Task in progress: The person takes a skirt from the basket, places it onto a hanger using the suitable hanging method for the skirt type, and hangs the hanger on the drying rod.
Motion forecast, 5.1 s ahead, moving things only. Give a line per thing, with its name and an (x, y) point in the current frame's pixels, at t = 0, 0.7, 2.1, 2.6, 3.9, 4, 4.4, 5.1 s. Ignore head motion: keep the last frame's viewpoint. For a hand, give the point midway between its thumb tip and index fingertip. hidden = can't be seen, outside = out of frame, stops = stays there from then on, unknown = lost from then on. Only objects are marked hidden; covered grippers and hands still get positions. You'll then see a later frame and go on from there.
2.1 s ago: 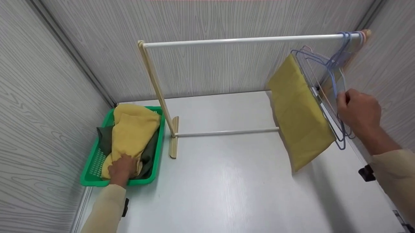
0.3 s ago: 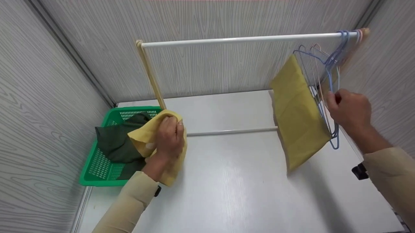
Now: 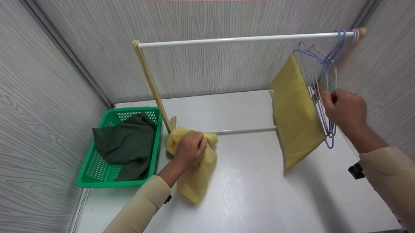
yellow skirt: (195, 165) (203, 170) (204, 171) (208, 170) (215, 174) stops
left hand: (198, 138) (187, 151) (191, 151) (209, 146) (207, 149) (210, 144) (214, 144) (214, 146)
right hand: (326, 95) (317, 96) (215, 160) (225, 150) (218, 137) (217, 136) (225, 136) (221, 137)

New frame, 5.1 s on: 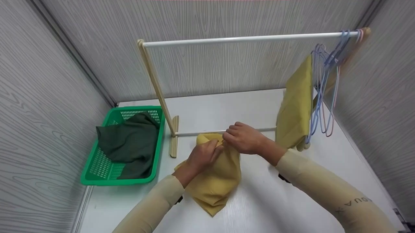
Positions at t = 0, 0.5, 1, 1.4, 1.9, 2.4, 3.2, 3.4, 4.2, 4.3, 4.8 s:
yellow skirt: (215, 175) (220, 171) (215, 169) (210, 168) (212, 167) (212, 166) (210, 168) (211, 169) (215, 162) stops
left hand: (217, 145) (213, 146) (219, 142) (216, 145) (212, 143) (209, 144) (195, 151) (191, 151) (186, 135) (190, 137) (202, 142)
right hand: (224, 137) (232, 128) (221, 141) (227, 147) (223, 144) (230, 141) (244, 142) (245, 142) (255, 143) (256, 145) (248, 141)

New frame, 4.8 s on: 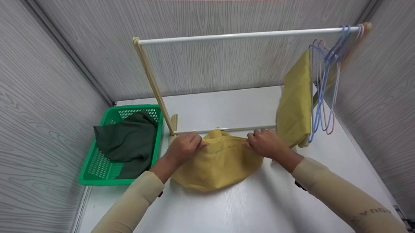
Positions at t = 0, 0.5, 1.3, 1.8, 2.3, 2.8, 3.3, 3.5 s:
yellow skirt: (217, 162) (215, 169) (218, 166) (225, 159) (231, 153) (230, 149) (234, 139) hidden
left hand: (200, 141) (210, 143) (212, 142) (204, 146) (199, 149) (190, 149) (177, 149) unknown
right hand: (247, 139) (214, 147) (217, 138) (227, 125) (239, 115) (250, 105) (268, 91) unknown

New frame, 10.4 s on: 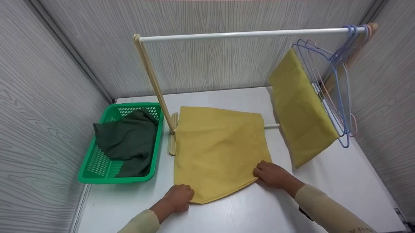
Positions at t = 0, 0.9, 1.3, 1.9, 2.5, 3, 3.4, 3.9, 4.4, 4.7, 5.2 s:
blue wire hanger: (329, 87) (329, 87) (329, 87) (329, 87) (333, 88) (335, 85) (335, 85) (330, 93) (324, 110) (318, 120) (308, 145)
left hand: (184, 196) (178, 173) (153, 147) (152, 152) stops
right hand: (254, 175) (261, 147) (278, 117) (339, 76) (335, 85) (337, 82) (337, 83) (333, 97) (322, 117) (315, 131) (304, 145)

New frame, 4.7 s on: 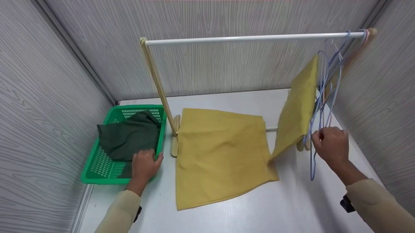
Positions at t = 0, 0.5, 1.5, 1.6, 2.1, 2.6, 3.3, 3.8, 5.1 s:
blue wire hanger: (319, 123) (309, 147) (269, 162) (263, 163) (232, 156) (244, 149) (268, 140) (277, 144) (279, 145)
left hand: (155, 155) (155, 155) (155, 155) (155, 155) (154, 153) (186, 158) (233, 174) (259, 182) (253, 173)
right hand: (316, 133) (305, 148) (266, 158) (261, 158) (239, 157) (244, 149) (269, 136) (278, 140) (283, 143)

